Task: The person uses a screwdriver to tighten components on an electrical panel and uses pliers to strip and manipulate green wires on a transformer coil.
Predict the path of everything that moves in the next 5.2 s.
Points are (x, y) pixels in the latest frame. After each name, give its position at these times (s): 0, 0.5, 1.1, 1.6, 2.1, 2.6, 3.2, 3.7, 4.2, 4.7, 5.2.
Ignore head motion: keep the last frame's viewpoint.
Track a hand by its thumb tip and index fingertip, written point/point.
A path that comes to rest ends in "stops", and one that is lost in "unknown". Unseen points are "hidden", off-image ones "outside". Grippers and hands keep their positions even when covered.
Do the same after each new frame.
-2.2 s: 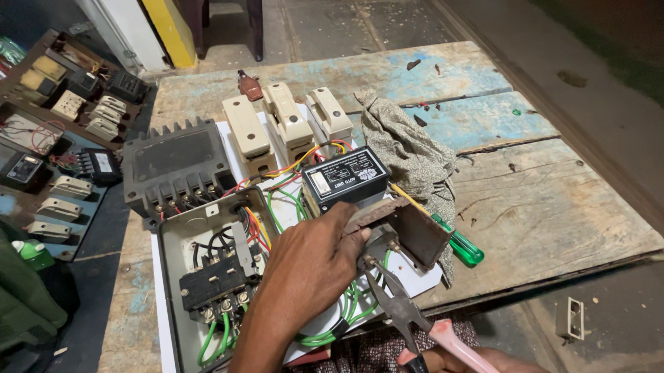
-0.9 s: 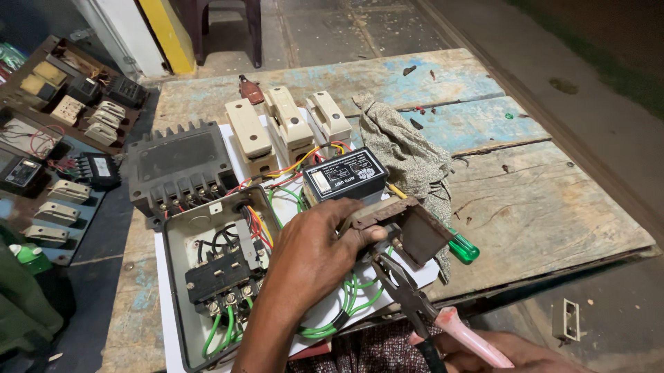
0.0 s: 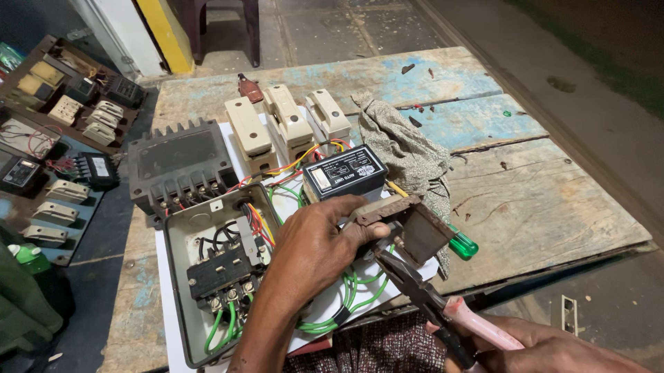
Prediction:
pink-handled pliers: (432, 306) (430, 309) (430, 311) (426, 306) (426, 307) (424, 311) (422, 317) (420, 316) (418, 316) (416, 316) (447, 306)
rusty metal bracket with meter: (402, 222) (399, 222) (399, 222) (398, 222) (400, 223) (398, 224) (397, 225) (399, 226) (397, 226) (398, 224) (388, 221)
left hand: (386, 233)/(363, 209) (388, 229)/(362, 204) (386, 230)/(359, 206) (377, 227)/(358, 210) (381, 230)/(355, 209) (381, 229)/(357, 212) (379, 233)/(357, 219) (377, 233)/(358, 218) (378, 233)/(355, 209) (378, 231)/(356, 210) (365, 222)/(353, 208)
right hand: outside/(496, 370) (481, 358)/(457, 320) (464, 325)/(451, 326) (494, 372)/(445, 342) outside/(432, 340) outside/(427, 349) (448, 362)/(430, 329) outside/(414, 345) unknown

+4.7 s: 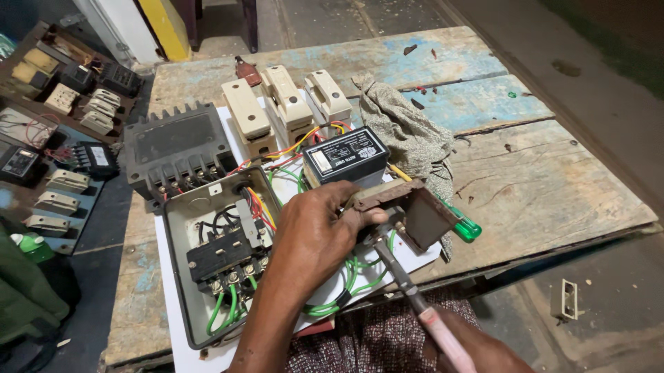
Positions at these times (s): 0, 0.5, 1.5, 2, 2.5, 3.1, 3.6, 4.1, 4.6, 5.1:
pink-handled pliers: (417, 300) (450, 290) (440, 285) (435, 287) (439, 288) (436, 291) (437, 291) (458, 311) (522, 190) (514, 185)
rusty metal bracket with meter: (400, 207) (390, 204) (397, 203) (396, 205) (400, 204) (398, 203) (399, 204) (396, 202) (393, 200) (395, 194)
left hand: (380, 214)/(357, 193) (367, 206)/(354, 192) (364, 212)/(360, 189) (366, 212)/(360, 189) (370, 213)/(360, 186) (368, 214)/(359, 188) (367, 216)/(357, 189) (365, 207)/(357, 184) (362, 203)/(353, 188) (366, 199)/(351, 182)
right hand: (439, 327)/(428, 313) (505, 356)/(444, 316) (487, 357)/(444, 313) (493, 352)/(443, 315) (473, 356)/(435, 309) (471, 364)/(439, 307) (458, 358)/(438, 309) (480, 339)/(470, 309) (516, 223)/(535, 186) (468, 242)/(453, 240)

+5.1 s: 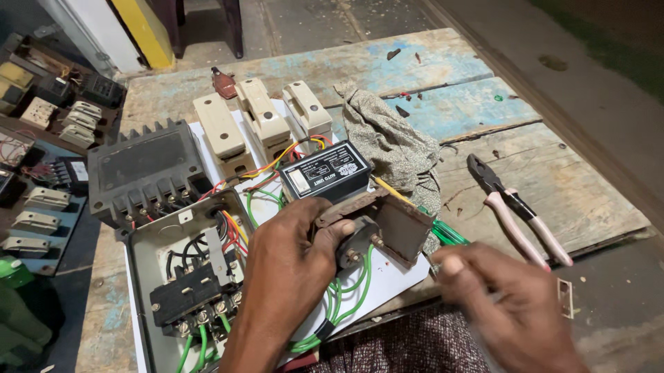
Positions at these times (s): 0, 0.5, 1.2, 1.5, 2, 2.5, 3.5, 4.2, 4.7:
left hand: (342, 224)/(327, 205) (340, 235)/(333, 217) stops
right hand: (452, 266)/(437, 262) (381, 246)/(381, 274) (382, 253)/(377, 260) (378, 250)/(375, 255) (384, 251)/(379, 261) (387, 248)/(382, 278) (379, 248)/(376, 268) (385, 251)/(373, 267) (383, 255)/(378, 256)

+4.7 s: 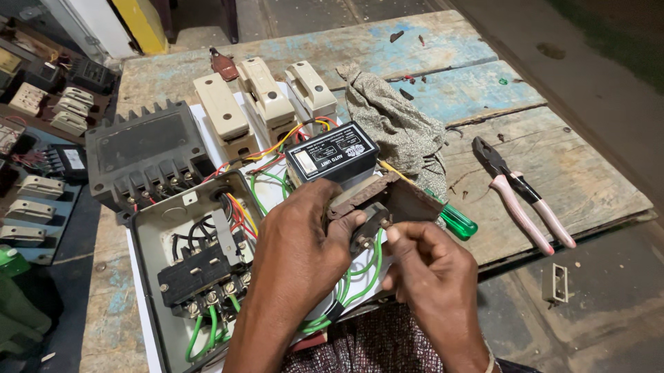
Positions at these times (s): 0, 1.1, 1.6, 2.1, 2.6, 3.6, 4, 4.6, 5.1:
rusty metal bracket with meter: (382, 201) (382, 202) (381, 202) (382, 202) (381, 202) (383, 201) (392, 204) stops
right hand: (393, 237)/(388, 239) (393, 235)/(391, 228) (388, 242)/(402, 218) (395, 237)/(405, 214) (388, 238)/(392, 233) (412, 250)/(394, 246) (403, 228)/(390, 245) (403, 241)/(390, 251) (467, 237)/(463, 251)

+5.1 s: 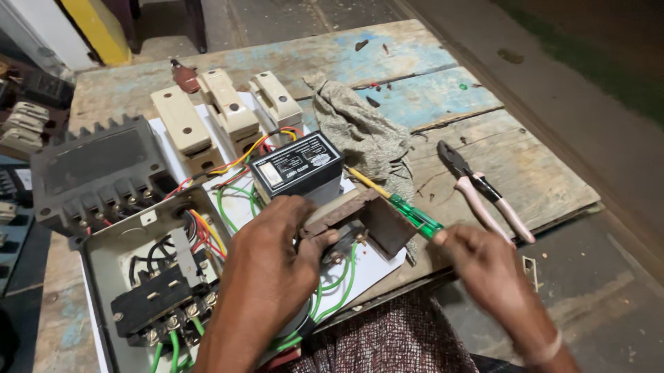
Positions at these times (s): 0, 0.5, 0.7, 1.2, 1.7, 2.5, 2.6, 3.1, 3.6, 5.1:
left hand: (314, 239)/(310, 215) (321, 235)/(309, 207) (324, 235)/(308, 210) (329, 233)/(307, 208) (325, 234)/(307, 208) (321, 231)/(310, 210) (318, 232)/(309, 210) stops
right hand: (436, 239)/(433, 254) (441, 208)/(441, 212) (436, 211)/(440, 217) (454, 194)/(454, 199) (443, 207)/(437, 203) (432, 253)/(424, 246) (406, 275)/(400, 266) (341, 267)/(351, 253) (341, 270)/(348, 257) (336, 270)/(339, 253)

